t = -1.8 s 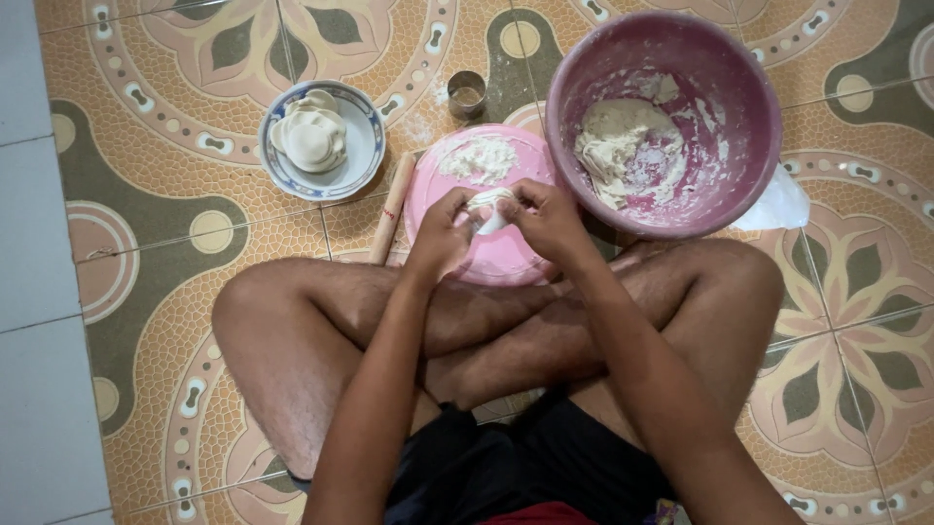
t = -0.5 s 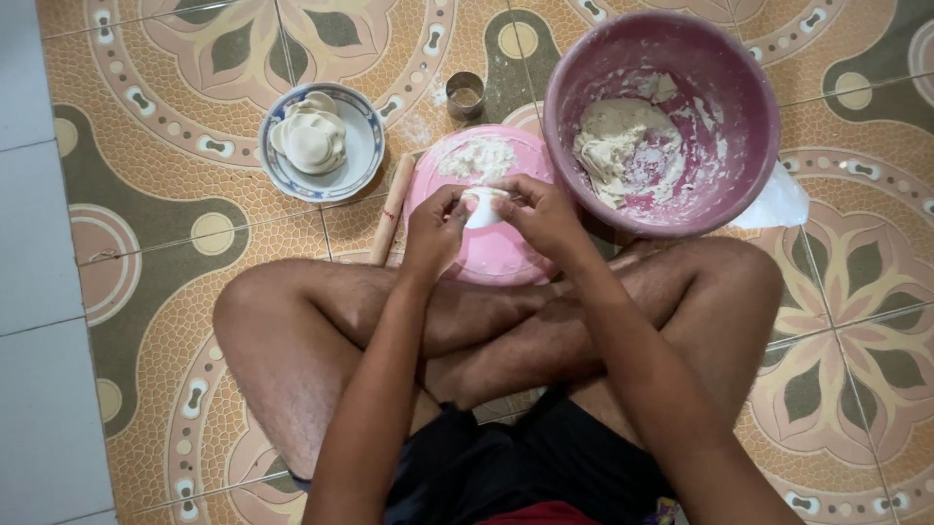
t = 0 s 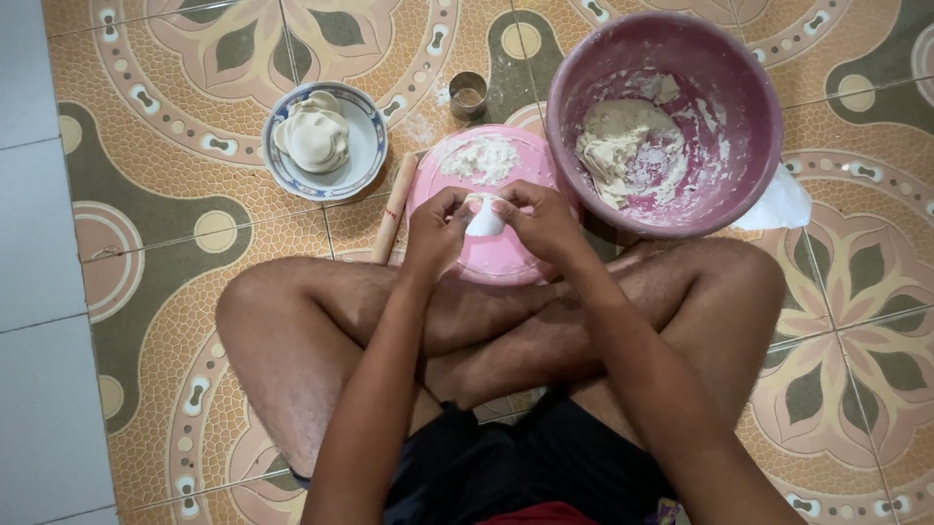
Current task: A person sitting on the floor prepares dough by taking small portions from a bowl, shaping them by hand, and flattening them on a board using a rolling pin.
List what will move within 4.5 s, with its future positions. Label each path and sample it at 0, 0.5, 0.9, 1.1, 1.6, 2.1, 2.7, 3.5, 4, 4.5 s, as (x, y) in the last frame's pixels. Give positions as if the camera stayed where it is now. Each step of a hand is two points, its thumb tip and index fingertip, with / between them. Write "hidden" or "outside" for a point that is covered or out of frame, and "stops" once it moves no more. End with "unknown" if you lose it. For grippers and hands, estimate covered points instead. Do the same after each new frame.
left hand: (476, 205)/(478, 202) (478, 212)/(478, 203) (483, 217)/(484, 207) (479, 214)/(480, 205) (487, 220)/(483, 206) (480, 215)/(480, 210) (480, 207)/(483, 207) (489, 224)/(491, 215) (483, 222)/(485, 214) (488, 230)/(486, 214)

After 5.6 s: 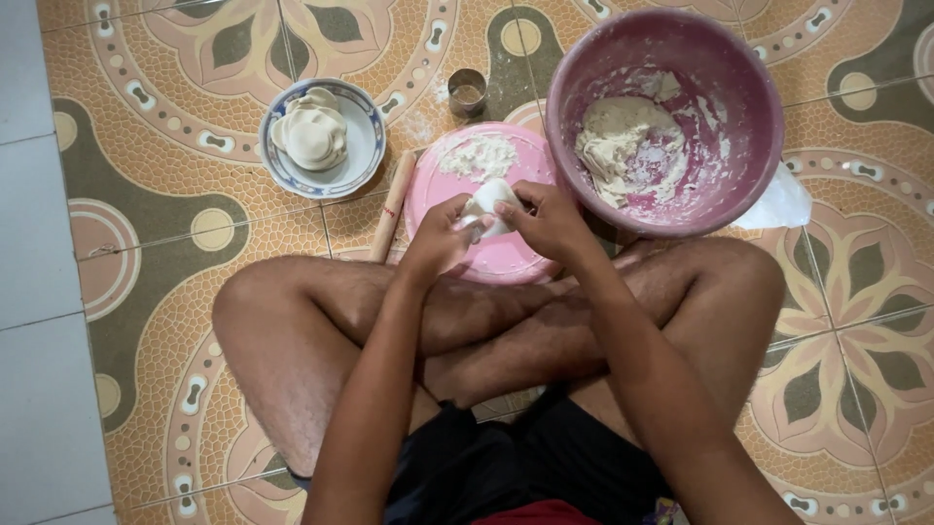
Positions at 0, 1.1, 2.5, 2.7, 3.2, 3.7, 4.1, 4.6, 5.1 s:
small flat piece of white dough: (492, 206) (493, 218) (487, 216) (487, 210) (486, 215) (480, 222) (482, 214) (486, 206) (493, 199)
left hand: (491, 225)/(489, 220) (483, 231)/(488, 213) (474, 223)/(477, 200) (476, 216)/(474, 186) (477, 227)/(481, 209) (454, 194)/(470, 202) (479, 224)/(480, 197) (480, 222)/(480, 197) (466, 217)/(483, 209)
right hand: (501, 211)/(504, 212) (502, 221)/(500, 200) (501, 219)/(498, 202) (505, 216)/(502, 205) (497, 215)/(499, 185) (493, 212)/(489, 205) (497, 206)/(502, 179) (498, 200)/(496, 201) (493, 206)/(496, 198)

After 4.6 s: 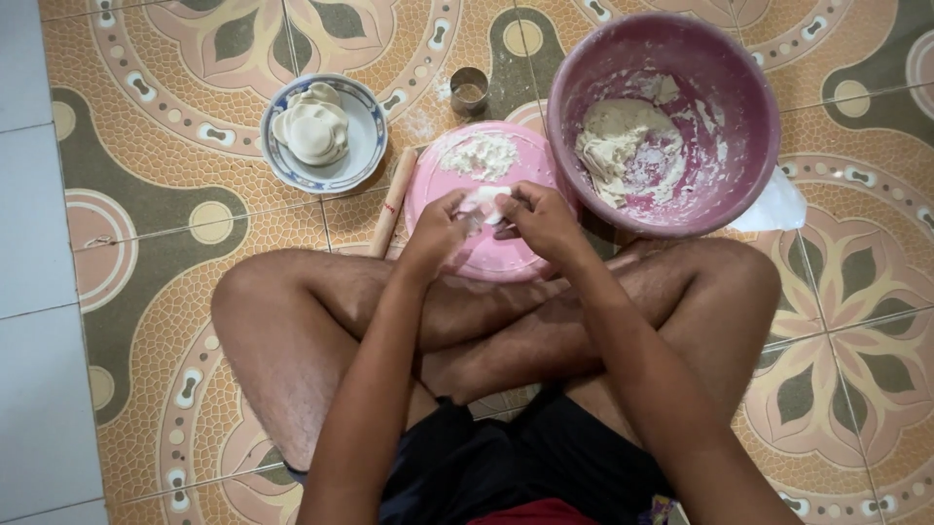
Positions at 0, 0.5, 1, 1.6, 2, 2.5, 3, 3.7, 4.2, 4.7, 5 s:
left hand: (482, 219)/(483, 195) (469, 214)/(485, 207) (484, 207)/(491, 204) (476, 208)/(478, 209) (481, 213)/(479, 214) (492, 212)/(489, 209) (479, 208)/(485, 197) (474, 203)/(478, 195) (479, 205)/(485, 200) (499, 227)/(496, 216) (484, 222)/(487, 219)

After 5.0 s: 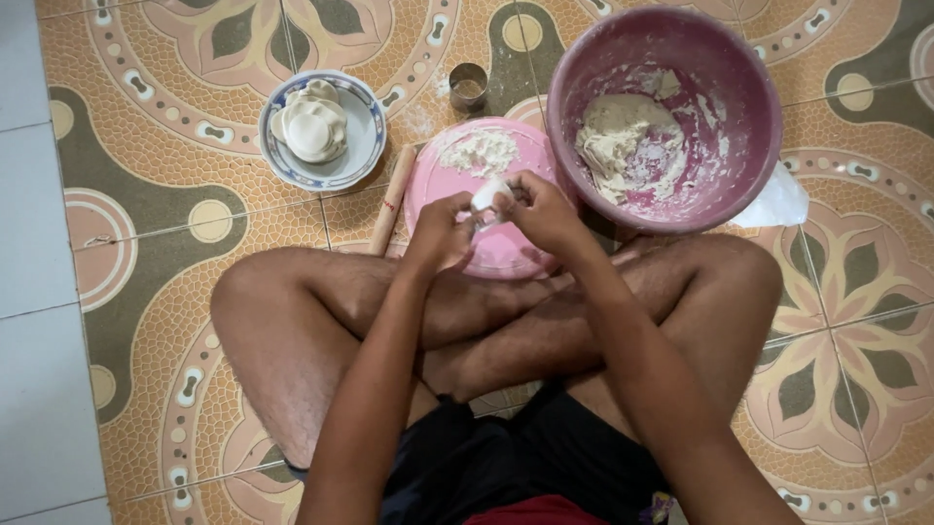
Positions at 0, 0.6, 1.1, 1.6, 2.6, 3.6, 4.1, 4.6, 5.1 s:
left hand: (484, 221)/(487, 218) (495, 228)/(498, 228) (495, 219)/(488, 205) (494, 230)/(494, 215) (483, 212)/(489, 208) (484, 219)/(490, 214) (476, 203)/(479, 199) (479, 198)/(476, 210) (477, 200)/(481, 192)

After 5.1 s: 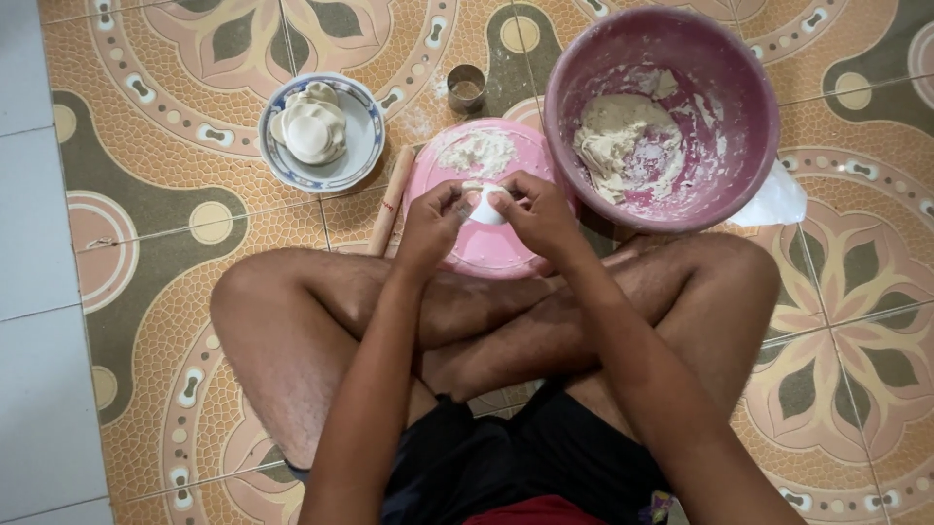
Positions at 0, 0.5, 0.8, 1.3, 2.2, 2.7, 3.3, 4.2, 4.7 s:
left hand: (476, 199)/(480, 191) (466, 194)/(471, 194) (474, 206)/(475, 198) (474, 211)/(477, 208) (489, 217)/(491, 210) (481, 211)/(485, 207) (485, 215)/(488, 198) (488, 227)/(486, 210) (495, 231)/(493, 211)
right hand: (496, 200)/(494, 200) (481, 216)/(485, 197) (492, 203)/(493, 206) (497, 202)/(497, 196) (496, 198)/(495, 200) (498, 202)/(496, 201) (498, 201)/(497, 194) (508, 205)/(503, 199) (496, 198)/(496, 199)

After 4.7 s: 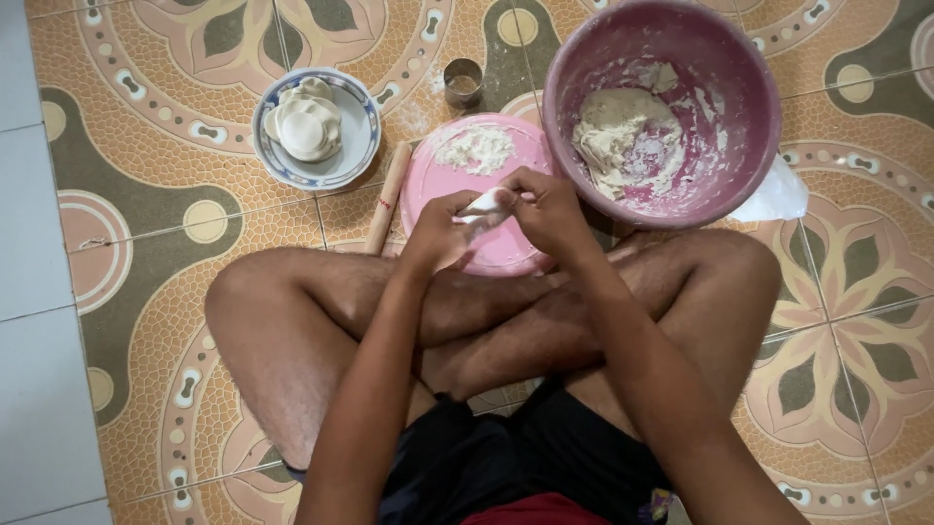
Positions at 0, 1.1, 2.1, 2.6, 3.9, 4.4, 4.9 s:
small flat piece of white dough: (486, 209) (487, 203) (486, 202) (485, 204) (435, 190) (435, 188) (446, 183)
left hand: (496, 227)/(495, 208) (489, 226)/(489, 206) (487, 207)/(485, 201) (476, 203)/(481, 191) (380, 160)/(411, 145) (385, 149)/(425, 146) (375, 151)/(436, 141)
right hand: (498, 194)/(497, 195) (501, 209)/(503, 204) (495, 202)/(496, 185) (501, 210)/(501, 203) (511, 141)/(514, 137) (461, 169)/(472, 152) (496, 145)/(513, 155)

